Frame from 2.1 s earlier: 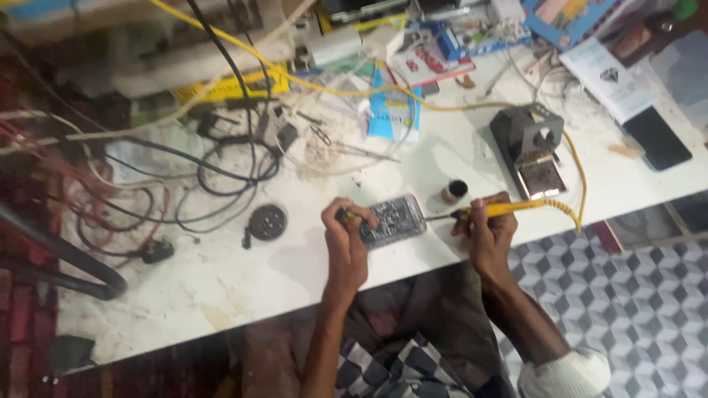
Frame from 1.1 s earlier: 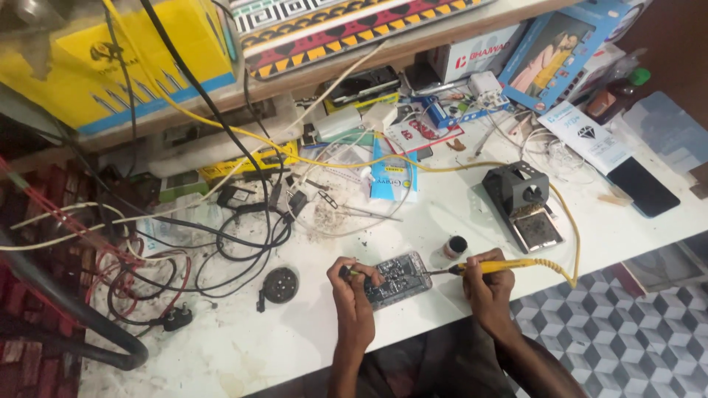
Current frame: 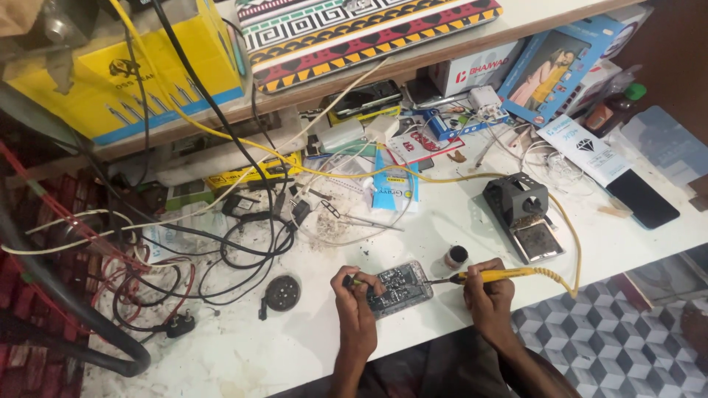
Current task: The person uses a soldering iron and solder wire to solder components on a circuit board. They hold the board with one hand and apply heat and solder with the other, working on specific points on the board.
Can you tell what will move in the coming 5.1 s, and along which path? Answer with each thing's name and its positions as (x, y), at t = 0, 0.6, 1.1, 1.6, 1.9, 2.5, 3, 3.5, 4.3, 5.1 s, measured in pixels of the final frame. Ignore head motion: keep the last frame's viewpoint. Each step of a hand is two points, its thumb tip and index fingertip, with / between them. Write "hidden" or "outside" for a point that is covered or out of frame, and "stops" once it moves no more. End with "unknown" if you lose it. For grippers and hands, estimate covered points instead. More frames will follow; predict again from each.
right hand: (473, 268)/(471, 272) (471, 269)/(474, 272) (473, 266)/(474, 270) (481, 264)/(478, 268) (481, 263)/(479, 268) (482, 264)/(483, 270) (478, 259)/(477, 265) (484, 257)/(480, 266) (482, 262)/(482, 268) (488, 265)/(486, 272)

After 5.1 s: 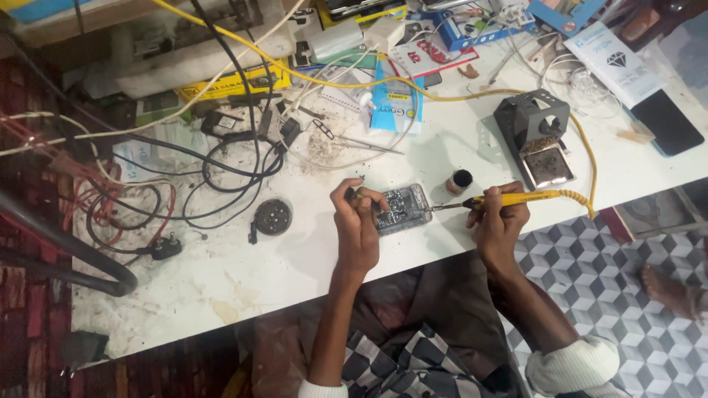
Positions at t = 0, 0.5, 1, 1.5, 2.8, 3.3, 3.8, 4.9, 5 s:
right hand: (496, 188)/(491, 196) (493, 190)/(489, 197) (492, 188)/(487, 195) (491, 188)/(488, 196) (507, 184)/(499, 191) stops

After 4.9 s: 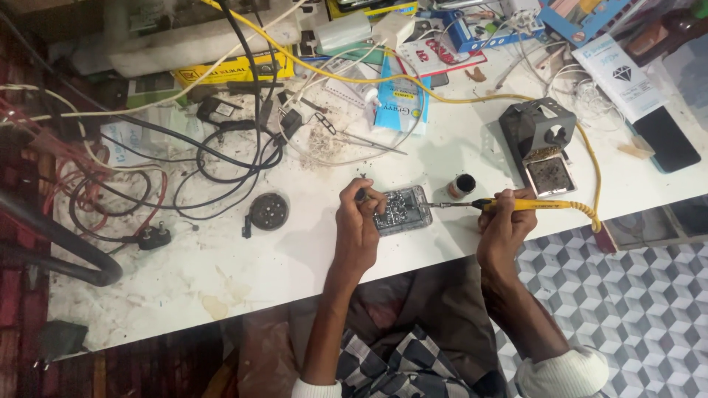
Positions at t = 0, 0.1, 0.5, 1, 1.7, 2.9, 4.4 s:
yellow soldering iron: (513, 205) (514, 206) (512, 205) (512, 205) (511, 205) (505, 200) (499, 197)
right hand: (510, 190)/(503, 198) (511, 190)/(503, 198) (508, 191)/(503, 199) (511, 191)/(504, 200) (510, 192)/(501, 200) (502, 195)/(493, 190) (490, 184)/(482, 192)

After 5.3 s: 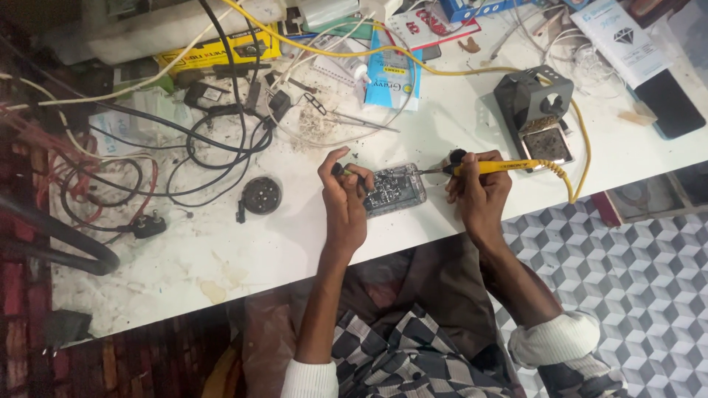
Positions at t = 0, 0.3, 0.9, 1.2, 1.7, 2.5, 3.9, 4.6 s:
yellow soldering iron: (487, 167) (485, 173) (481, 184) (483, 183) (480, 181) stops
small green and black screwdriver: (344, 172) (346, 170) (349, 178) (348, 173) (345, 167) (353, 178) (359, 171) (353, 172)
right hand: (472, 152)/(467, 164) (469, 158)/(468, 167) (465, 167)/(461, 177) stops

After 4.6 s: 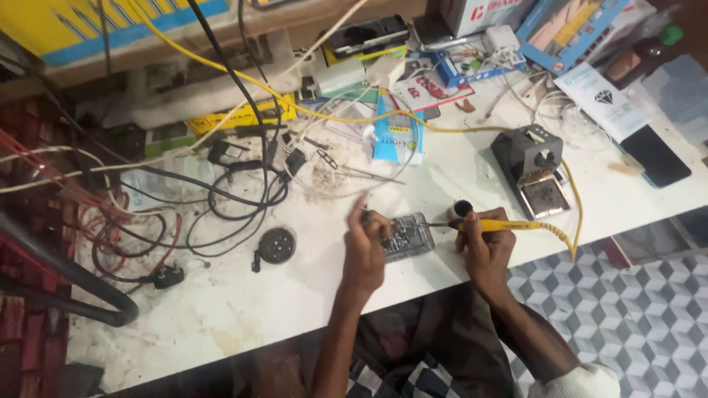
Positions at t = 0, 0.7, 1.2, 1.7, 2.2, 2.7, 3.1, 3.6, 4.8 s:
yellow soldering iron: (489, 226) (498, 226) (497, 225) (496, 227) (502, 223) (521, 218) (522, 228) stops
right hand: (472, 214)/(471, 222) (485, 211)/(482, 221) (483, 211)/(480, 222) (482, 212)/(479, 223) (492, 209)/(484, 220) (511, 204)/(510, 212) (514, 212)/(510, 225) (507, 211)/(503, 222) (509, 213)/(508, 225)

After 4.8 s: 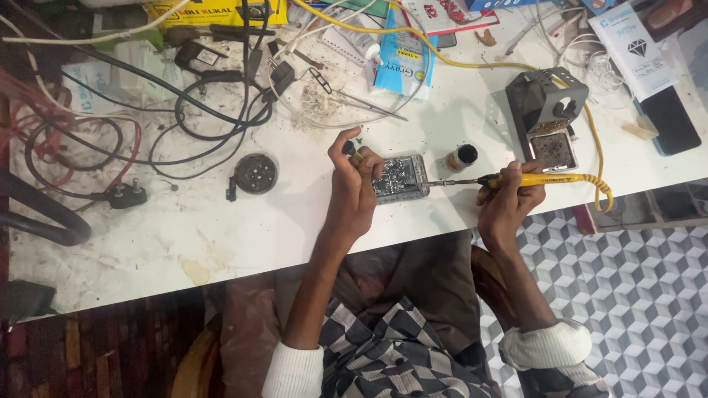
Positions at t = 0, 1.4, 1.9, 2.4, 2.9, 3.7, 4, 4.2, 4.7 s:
yellow soldering iron: (523, 180) (521, 176) (524, 175) (521, 174) (521, 175) (514, 166) (517, 160) (514, 146) (496, 165)
right hand: (516, 161)/(511, 175) (515, 159)/(509, 172) (518, 158)/(510, 171) (513, 157)/(507, 173) (513, 158)/(507, 172) (505, 159)/(499, 153) (506, 147)/(500, 150) (498, 133)/(493, 139) (484, 147)/(479, 155)

